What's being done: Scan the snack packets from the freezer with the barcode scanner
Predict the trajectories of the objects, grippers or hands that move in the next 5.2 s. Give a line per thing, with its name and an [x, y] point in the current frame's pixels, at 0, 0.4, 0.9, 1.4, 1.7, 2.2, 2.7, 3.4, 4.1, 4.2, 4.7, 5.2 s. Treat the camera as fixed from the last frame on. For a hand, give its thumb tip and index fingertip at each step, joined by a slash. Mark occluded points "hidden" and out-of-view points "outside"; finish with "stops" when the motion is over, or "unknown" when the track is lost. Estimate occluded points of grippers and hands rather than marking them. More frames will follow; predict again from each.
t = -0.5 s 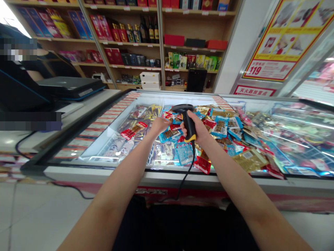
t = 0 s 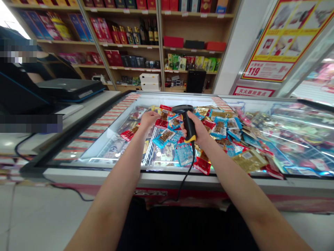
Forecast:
red snack packet: [163, 117] [166, 118] [167, 118] [167, 119] [166, 118] [140, 120] [135, 129] stops
blue snack packet: hidden hidden hidden hidden hidden [174, 123] [174, 123] [171, 120] [164, 118] stops
left hand: [161, 117]/[158, 118] [162, 118]/[161, 118] [163, 118]/[161, 119] [164, 118]/[162, 119] [162, 118]/[161, 118] [139, 118]/[136, 118] [159, 122]/[155, 122] [172, 121]/[170, 125] [160, 114]/[159, 115] stops
right hand: [187, 107]/[182, 118] [187, 107]/[181, 118] [186, 108]/[181, 120] [185, 109]/[181, 120] [185, 109]/[182, 120] [183, 111]/[179, 121] [184, 110]/[179, 120] [184, 110]/[180, 121] [184, 110]/[179, 121] [184, 110]/[179, 122] [182, 113]/[178, 123] [182, 113]/[177, 123]

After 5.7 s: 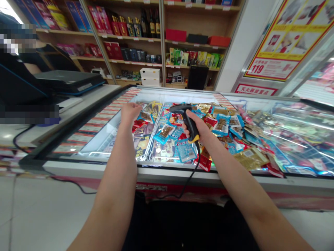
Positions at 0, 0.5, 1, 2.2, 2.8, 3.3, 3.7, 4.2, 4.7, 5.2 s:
blue snack packet: [142, 112] [137, 116] [129, 123] stops
blue snack packet: [165, 132] [165, 132] [164, 133] [163, 115] [163, 115] [163, 116] [163, 115] [143, 123] [153, 132] [153, 132]
left hand: [143, 109]/[141, 110] [146, 113]/[140, 114] [167, 131]/[160, 129] [168, 116]/[163, 113] [168, 116]/[163, 113] [167, 115]/[162, 112] [166, 114]/[162, 112] [149, 109]/[147, 111] [167, 114]/[164, 119] [171, 124]/[167, 123]

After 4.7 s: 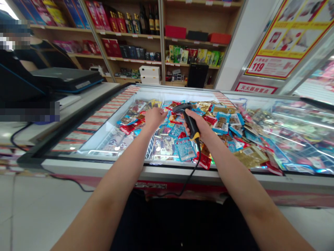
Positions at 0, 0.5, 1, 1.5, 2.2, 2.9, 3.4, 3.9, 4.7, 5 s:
red snack packet: [170, 115] [169, 114] [165, 116] [165, 108] [165, 109] [165, 109] [154, 112] [148, 120] [144, 119] [144, 119]
left hand: [167, 113]/[164, 117] [171, 122]/[166, 121] [167, 119]/[160, 115] [165, 115]/[162, 111] [166, 115]/[161, 111] [166, 115]/[161, 112] [154, 108]/[150, 106] [144, 121]/[143, 118] [172, 107]/[173, 106] [172, 112]/[170, 112]

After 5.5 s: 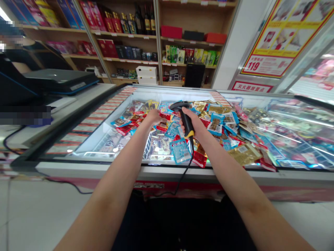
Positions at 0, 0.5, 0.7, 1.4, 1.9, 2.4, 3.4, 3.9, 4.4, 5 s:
red snack packet: [163, 121] [159, 113] [159, 111] [159, 109] [158, 109] [156, 109] [137, 117] stops
blue snack packet: hidden hidden hidden hidden hidden [172, 129] [172, 129] [174, 128] [165, 116] [161, 110]
left hand: [168, 123]/[163, 115] [166, 111]/[158, 109] [165, 107]/[159, 108] [163, 107]/[158, 106] [164, 106]/[159, 105] [161, 105]/[156, 105] [166, 120]/[163, 120] [174, 135]/[170, 127] [169, 119]/[160, 114] [165, 114]/[156, 112]

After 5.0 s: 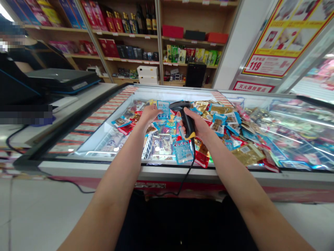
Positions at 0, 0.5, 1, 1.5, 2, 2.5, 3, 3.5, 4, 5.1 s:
blue snack packet: [163, 109] [170, 116] [170, 117] [170, 117] [153, 114] [138, 111] [138, 115] stops
left hand: [167, 113]/[157, 112] [173, 119]/[164, 117] stops

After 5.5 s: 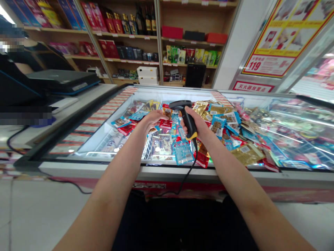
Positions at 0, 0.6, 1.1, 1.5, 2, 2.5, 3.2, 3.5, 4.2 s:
red snack packet: [166, 115] [165, 114] [145, 109] [141, 113] [134, 117] stops
blue snack packet: hidden hidden [173, 120] [173, 120] [173, 120] [174, 120] [166, 114] stops
left hand: [173, 118]/[163, 116] [172, 115]/[162, 114] [144, 102]/[142, 108] [146, 112]/[136, 111] [173, 118]/[171, 119] [174, 122]/[172, 121] unknown

